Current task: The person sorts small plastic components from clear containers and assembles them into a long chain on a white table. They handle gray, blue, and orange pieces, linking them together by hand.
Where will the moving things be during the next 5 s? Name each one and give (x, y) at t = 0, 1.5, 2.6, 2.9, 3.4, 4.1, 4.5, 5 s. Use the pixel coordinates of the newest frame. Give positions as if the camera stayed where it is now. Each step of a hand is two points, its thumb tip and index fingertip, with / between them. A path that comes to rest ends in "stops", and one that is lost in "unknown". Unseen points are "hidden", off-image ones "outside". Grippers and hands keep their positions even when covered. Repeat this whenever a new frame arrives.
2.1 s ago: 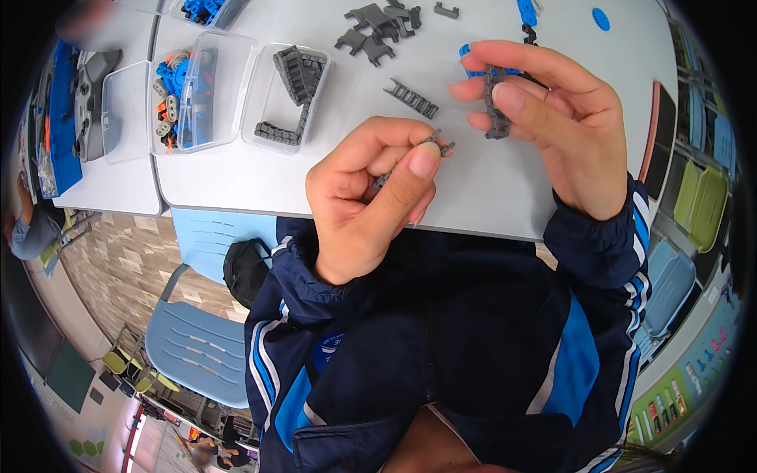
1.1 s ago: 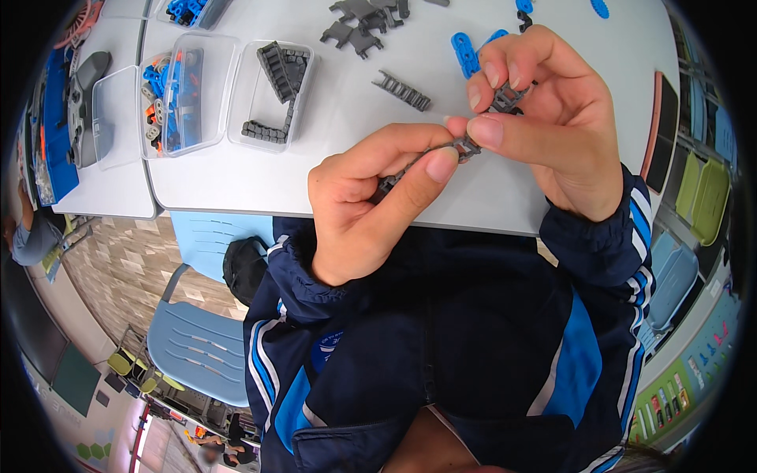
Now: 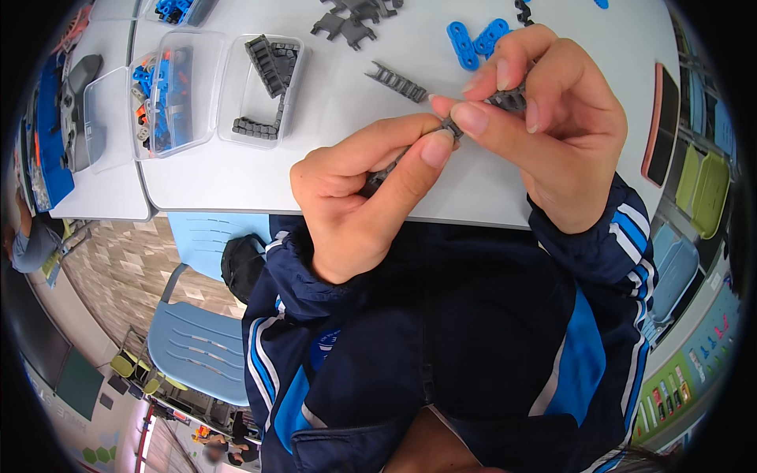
gray plastic chain: (399, 160) (387, 176) (359, 134) (367, 137) (359, 146) (387, 161) (390, 160) (394, 160)
short gray chain segment: (397, 82) (397, 82) (450, 102) (449, 87) (476, 83) (479, 105) stops
left hand: (441, 156)/(443, 124) (411, 183)/(425, 157) (410, 122)/(389, 88) (415, 132)/(393, 100) (406, 142)/(403, 111) (424, 158)/(430, 147) (428, 154)/(428, 139) (425, 155)/(419, 139)
right hand: (470, 119)/(536, 123) (457, 78)/(446, 40) (474, 104)/(435, 73) (481, 83)/(439, 47) (471, 102)/(440, 68) (464, 127)/(443, 106) (471, 124)/(457, 106) (461, 128)/(450, 104)

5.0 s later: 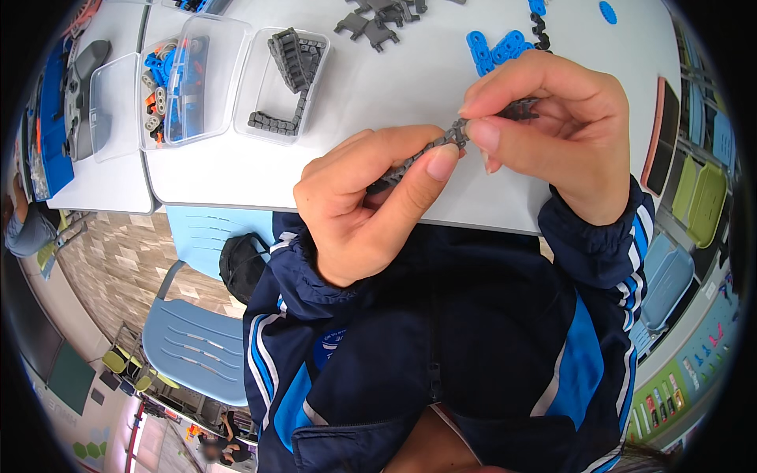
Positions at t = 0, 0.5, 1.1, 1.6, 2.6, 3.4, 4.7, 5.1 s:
gray plastic chain: (410, 162) (407, 166) (411, 174) (416, 183) (456, 105) (402, 140) (403, 127) (403, 127)
short gray chain segment: (499, 115) (494, 116) (490, 134) hidden hidden hidden hidden hidden
long gray chain segment: (291, 58) (291, 58) (291, 58) (291, 58) (291, 58) (291, 58) (466, 232) (466, 243)
left hand: (442, 158)/(435, 142) (444, 158)/(434, 145) (448, 167)/(438, 153) (456, 176)/(449, 165) (412, 166)/(419, 127) (365, 183)/(348, 199) (451, 256)/(444, 186) (408, 250)/(424, 224)
right hand: (479, 133)/(470, 110) (483, 129)/(473, 107) (484, 148)/(477, 129) (495, 166)/(484, 159) (543, 53)/(544, 15) (478, 106)/(476, 77) (492, 215)/(485, 181) (519, 247)/(493, 234)

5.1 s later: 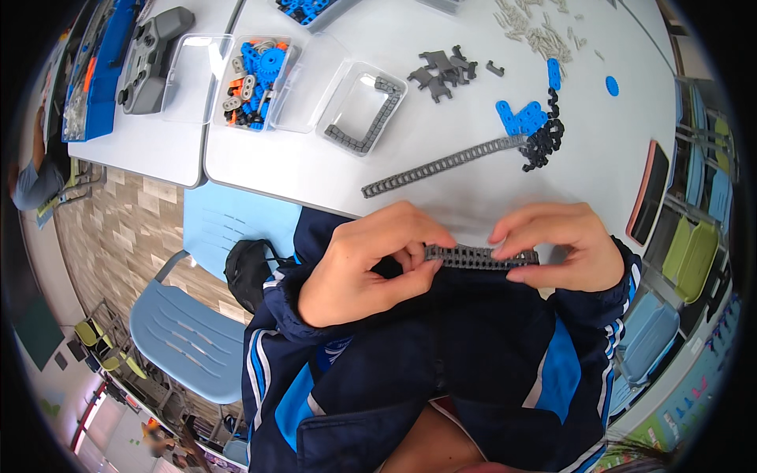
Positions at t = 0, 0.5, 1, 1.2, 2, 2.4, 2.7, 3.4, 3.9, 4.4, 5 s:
long gray chain segment: (479, 257) (469, 225) (462, 218) (462, 209) (447, 209) (477, 235) (489, 256) (475, 288) (486, 255) (478, 273) (482, 271)
left hand: (429, 262)/(447, 240) (430, 253)/(438, 229) (431, 235)/(436, 214) (428, 232)/(428, 209) (365, 208)/(360, 190) (433, 261)/(431, 210) (466, 264)/(484, 230) (461, 307)/(467, 286) (461, 274)/(469, 253) (448, 286)/(465, 275) (452, 287)/(462, 272)
right hand: (517, 270)/(500, 254) (517, 228)/(501, 211) (515, 222)/(494, 204) (504, 219)/(492, 194) (475, 227)/(477, 192) (480, 239)/(490, 220) (491, 276)/(521, 248) (486, 308)/(474, 256) (486, 272)/(485, 260) (483, 283)/(482, 274) (488, 280)/(484, 269)

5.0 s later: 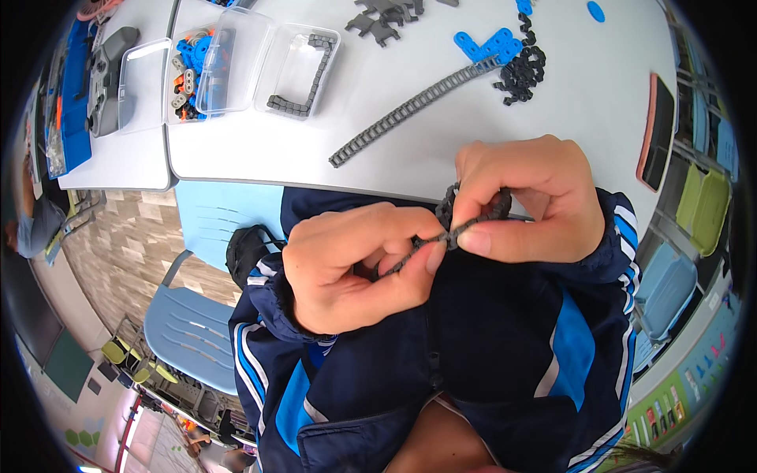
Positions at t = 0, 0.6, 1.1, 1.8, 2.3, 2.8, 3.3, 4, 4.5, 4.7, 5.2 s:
gray plastic chain: (410, 108) (410, 108) (410, 108) (409, 96) (420, 113) (422, 121) (445, 159) (415, 190) outside (422, 78) (365, 109)
long gray chain segment: (454, 229) (412, 203) (300, 244) (372, 213) (382, 205) (385, 209) hidden hidden hidden hidden hidden
left hand: (429, 251)/(435, 232) (348, 257)/(349, 240) (284, 251)/(289, 234) (365, 226)/(366, 209) (383, 217)/(378, 204) (393, 219)/(389, 200) (399, 215)/(401, 203) (366, 265)/(331, 234) unknown
right hand: (467, 240)/(462, 227) (482, 198)/(460, 184) (406, 169)/(394, 149) (400, 196)/(383, 189) (428, 195)/(412, 183) (434, 193)/(417, 185) (439, 197)/(423, 196) (478, 184)/(464, 141) (702, 102)/(683, 68) (631, 63)/(597, 17) (493, 51)/(483, 36)

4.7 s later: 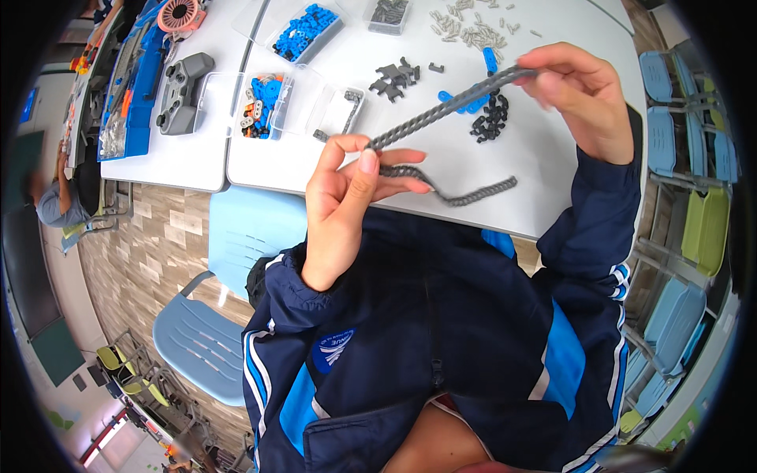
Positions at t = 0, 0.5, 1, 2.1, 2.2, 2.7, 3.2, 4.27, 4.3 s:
gray plastic chain: (416, 123) (379, 149) (353, 164) (361, 164) (358, 158) (456, 176) (496, 198) (424, 191) (418, 185)
left hand: (364, 151)/(379, 142) (348, 183)/(340, 179) (333, 173)/(329, 158) (315, 187)/(299, 169) (374, 181)/(365, 153) (394, 165)/(423, 146) (363, 157)/(361, 136) (286, 201)/(265, 181) (273, 202)/(252, 184)
right hand: (546, 82)/(520, 59) (464, 102)/(458, 92) (455, 119)/(442, 103) (473, 190)/(459, 175) (480, 189)/(466, 176) (562, 177)/(551, 164) (671, 165)/(675, 152) (652, 81)/(656, 68) (649, 80)/(651, 64)

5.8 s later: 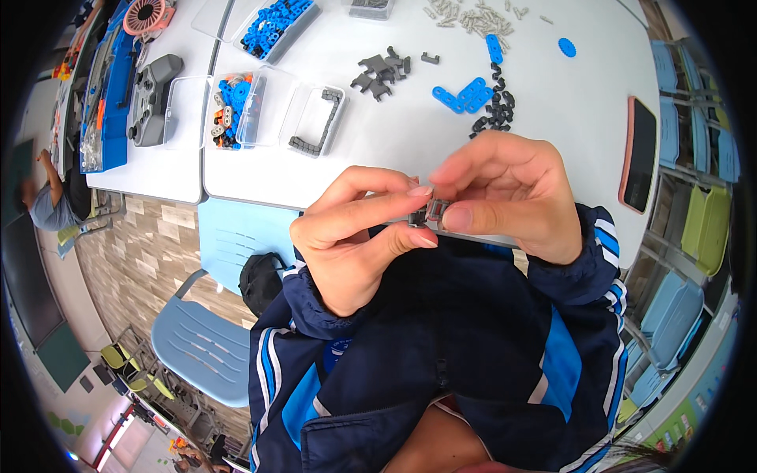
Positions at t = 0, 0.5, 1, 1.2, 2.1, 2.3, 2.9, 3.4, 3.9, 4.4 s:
gray plastic chain: (429, 214) (427, 217) (433, 236) (438, 241) (425, 221) (427, 224) (415, 212) (357, 260) (291, 248) (286, 222)
bent gray chain segment: (325, 128) (325, 128) (325, 128) (325, 128) (325, 128) (325, 128) (325, 128) (325, 128) (323, 129) (347, 178)
clear plastic box with hinged lid: (312, 119) (312, 119) (312, 119) (312, 119) (312, 119) (312, 119) (312, 119) (312, 119) (292, 121) (334, 131)
left hand: (433, 241)/(422, 196) (436, 241)/(425, 204) (438, 249)/(427, 226) (436, 253)/(433, 230) (435, 234)/(422, 207) (435, 236)/(418, 210) (433, 222)/(421, 197) (370, 292)/(337, 258) (319, 274)/(285, 221) (303, 245)/(271, 215)
right hand: (452, 222)/(441, 192) (449, 232)/(445, 212) (455, 242)/(458, 234) (458, 254)/(478, 230) (444, 232)/(494, 197) (442, 232)/(492, 195) (440, 217)/(493, 180) (350, 157)/(333, 136) (348, 139)/(337, 121) (373, 165)/(356, 165)

